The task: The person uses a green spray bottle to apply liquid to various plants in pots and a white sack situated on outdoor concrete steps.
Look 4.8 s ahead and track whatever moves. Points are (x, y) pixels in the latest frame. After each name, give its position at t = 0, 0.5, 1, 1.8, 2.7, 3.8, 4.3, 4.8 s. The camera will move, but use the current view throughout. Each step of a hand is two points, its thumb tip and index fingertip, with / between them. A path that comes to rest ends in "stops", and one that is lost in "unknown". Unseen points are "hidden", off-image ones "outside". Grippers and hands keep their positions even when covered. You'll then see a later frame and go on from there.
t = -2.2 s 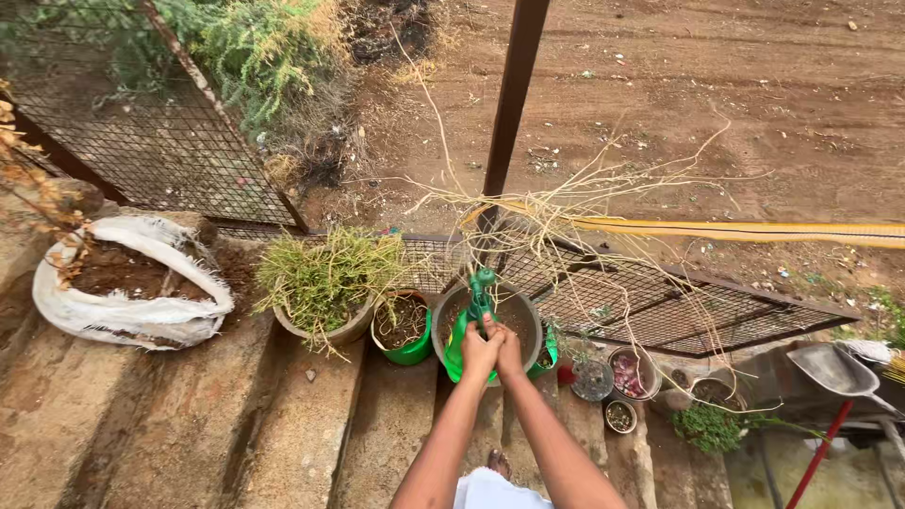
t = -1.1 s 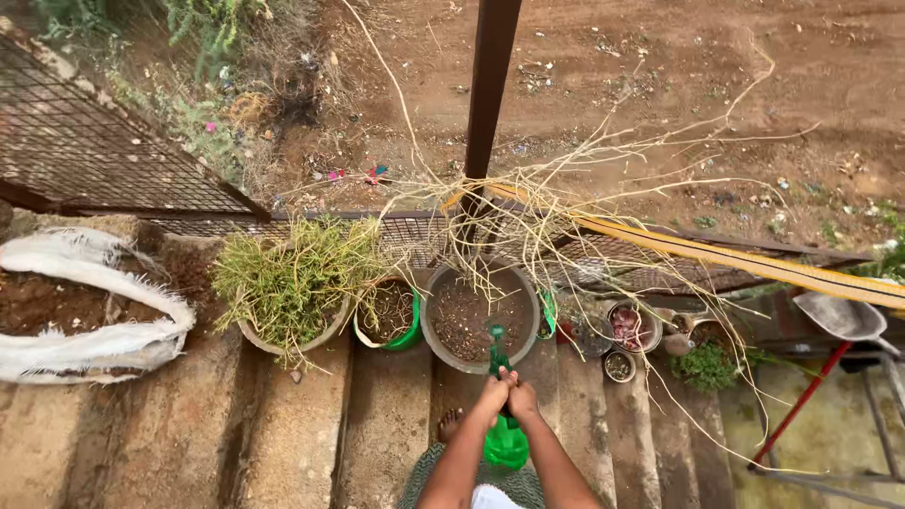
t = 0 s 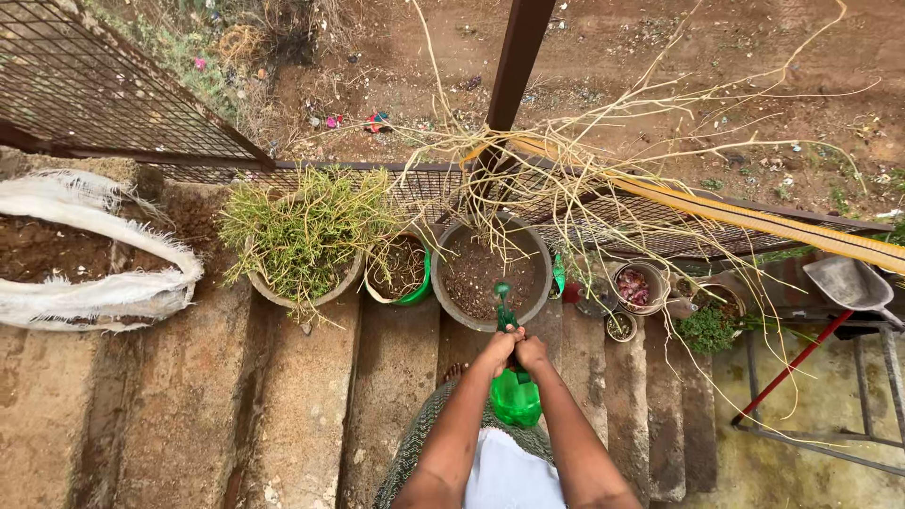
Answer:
green spray bottle: (512, 378) (514, 379) (522, 381) (519, 378) (477, 378) (478, 385) stops
left hand: (529, 321)/(531, 332) (524, 322)/(528, 332) (528, 323)/(534, 334) (527, 319)/(532, 331) (464, 323)/(472, 332) (469, 331)/(479, 338) stops
right hand: (508, 320)/(508, 343) (505, 325)/(506, 347) (508, 328)/(512, 353) (506, 322)/(506, 345) (444, 329)/(455, 351) (453, 335)/(463, 353) stops

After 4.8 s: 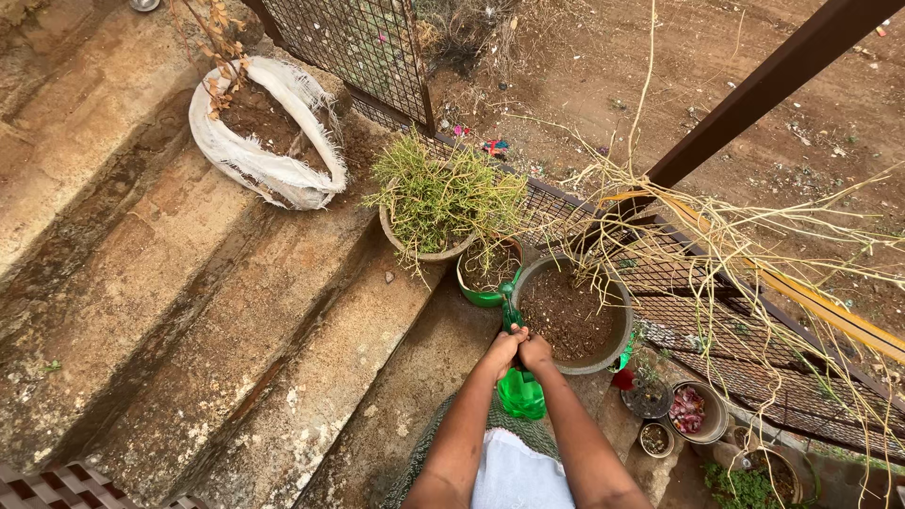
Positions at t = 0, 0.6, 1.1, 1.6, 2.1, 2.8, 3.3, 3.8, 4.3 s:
green spray bottle: (519, 375) (511, 370) (500, 354) (488, 355) (481, 355) (504, 366) (529, 377) (519, 371) (519, 369)
left hand: (531, 320)/(536, 331) (527, 317)/(525, 325) (509, 305)/(501, 311) (497, 308)/(491, 310) (493, 310)/(486, 315) (524, 320)/(516, 324) (555, 333)/(558, 341) (543, 324)/(545, 338) (540, 319)/(540, 332)
right hand: (510, 319)/(516, 341) (501, 312)/(507, 331) (484, 304)/(493, 318) (472, 305)/(480, 319) (464, 305)/(475, 318) (493, 311)/(503, 328) (532, 323)/(533, 341) (519, 316)/(523, 338) (516, 313)/(518, 331)

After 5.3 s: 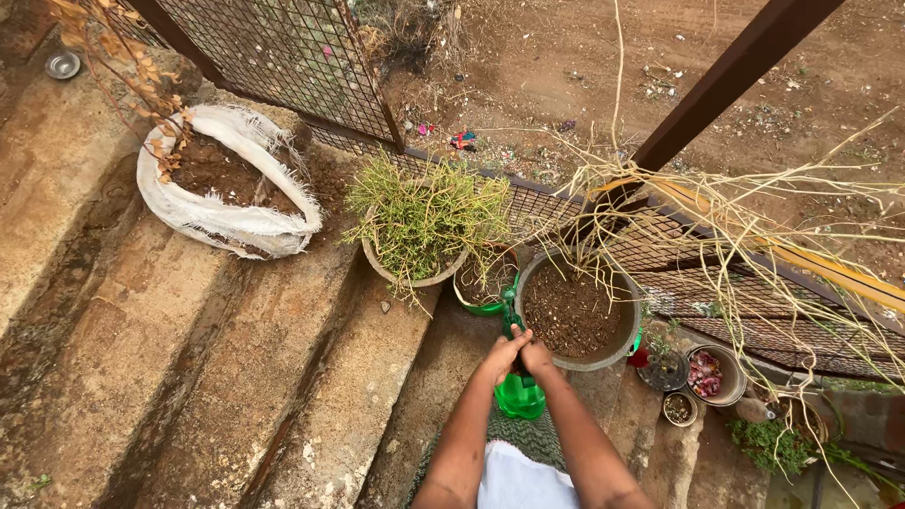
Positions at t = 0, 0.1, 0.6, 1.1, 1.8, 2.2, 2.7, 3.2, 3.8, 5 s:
green spray bottle: (518, 378) (517, 380) (515, 377) (536, 381) (544, 399) (549, 396) (552, 377) (564, 380) (564, 390) (574, 390)
left hand: (533, 324)/(525, 337) (534, 323)/(519, 337) (527, 325)/(530, 337) (549, 339)/(544, 341) (568, 375)/(561, 372) (575, 370)/(566, 367) (586, 355)/(565, 347) (607, 352)/(593, 355) (586, 338)/(584, 353) (599, 338)/(597, 356)
right hand: (510, 320)/(510, 354) (510, 320)/(507, 349) (503, 324)/(505, 352) (529, 334)/(536, 354) (553, 360)/(549, 380) (559, 357)/(557, 378) (572, 344)/(553, 347) (588, 340)/(566, 348) (570, 342)/(558, 354) (585, 342)/(570, 351)

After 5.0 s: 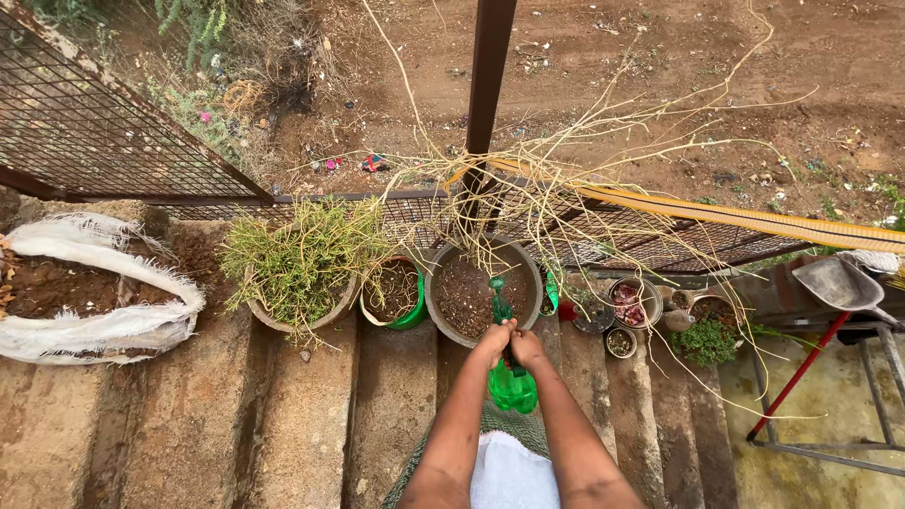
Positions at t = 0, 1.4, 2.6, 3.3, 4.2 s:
green spray bottle: (511, 370) (566, 365) (605, 381) (615, 341) (603, 341)
left hand: (519, 311)/(524, 329) (592, 371)/(572, 365) (637, 359)/(612, 355) (622, 333)/(595, 325) (615, 337)/(590, 338)
right hand: (508, 319)/(498, 333) (575, 363)/(565, 369) (629, 346)/(595, 362) (637, 320)/(643, 311) (638, 323)/(636, 322)

